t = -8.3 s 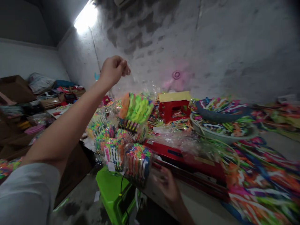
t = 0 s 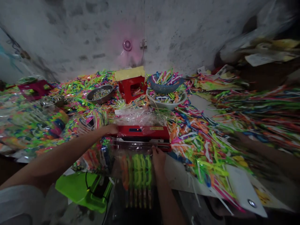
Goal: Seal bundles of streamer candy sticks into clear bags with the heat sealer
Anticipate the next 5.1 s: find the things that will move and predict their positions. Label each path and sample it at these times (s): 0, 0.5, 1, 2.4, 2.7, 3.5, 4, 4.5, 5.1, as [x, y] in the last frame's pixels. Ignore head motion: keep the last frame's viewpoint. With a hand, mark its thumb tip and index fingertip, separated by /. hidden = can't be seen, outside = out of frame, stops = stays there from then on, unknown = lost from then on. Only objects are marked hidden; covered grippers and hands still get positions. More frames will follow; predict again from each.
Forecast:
clear bag of green and orange streamer sticks: [136, 175] [129, 171] [128, 171] [132, 164] [132, 164] [130, 168] stops
right hand: [153, 145]/[150, 150] [132, 133]/[133, 131] [138, 131]/[139, 130] [143, 148]/[139, 141] [142, 146]/[139, 138] [131, 170]/[127, 158] [135, 148]/[135, 140] [136, 150]/[135, 146] [136, 151]/[135, 145]

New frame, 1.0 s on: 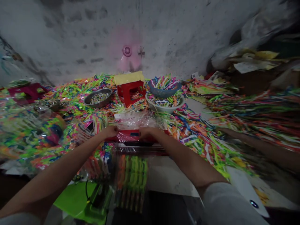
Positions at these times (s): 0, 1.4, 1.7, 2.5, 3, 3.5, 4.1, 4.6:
clear bag of green and orange streamer sticks: [132, 178] [135, 170] [136, 170] [134, 175] [135, 176] [134, 176] stops
clear plastic bag offcut: hidden hidden hidden hidden hidden hidden [135, 135] [135, 129]
left hand: [117, 132]/[117, 132] [132, 145]/[137, 146] [131, 145]/[138, 143] [130, 138]/[133, 140] [130, 137]/[133, 138] [133, 139]/[133, 140] [126, 130]/[128, 131] [123, 126]/[125, 127]
right hand: [140, 135]/[141, 134] [146, 153]/[142, 145] [145, 150]/[142, 143] [136, 177]/[131, 164] [138, 153]/[138, 144] [140, 156]/[138, 151] [139, 156]/[138, 150] [139, 153]/[137, 149]

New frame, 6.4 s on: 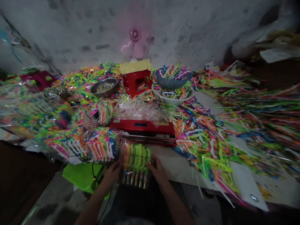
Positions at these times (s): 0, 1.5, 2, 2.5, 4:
clear bag of pink, white and blue streamer sticks: [102, 146] [102, 146] [102, 146] [102, 146] outside
clear bag of green and orange streamer sticks: [136, 162] [140, 160] [143, 160] [143, 160] [108, 189]
green plastic stool: [85, 177] [85, 177] [85, 177] [85, 194] [99, 183]
left hand: [123, 161]/[125, 160] [50, 145]/[56, 140] unknown
right hand: [147, 161]/[149, 154] [154, 176]/[157, 167] unknown

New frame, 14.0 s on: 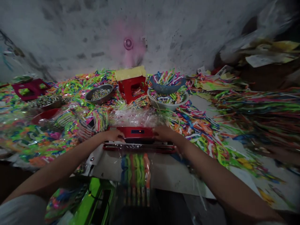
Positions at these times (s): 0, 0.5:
left hand: [122, 143]/[123, 138] [121, 136]/[122, 136]

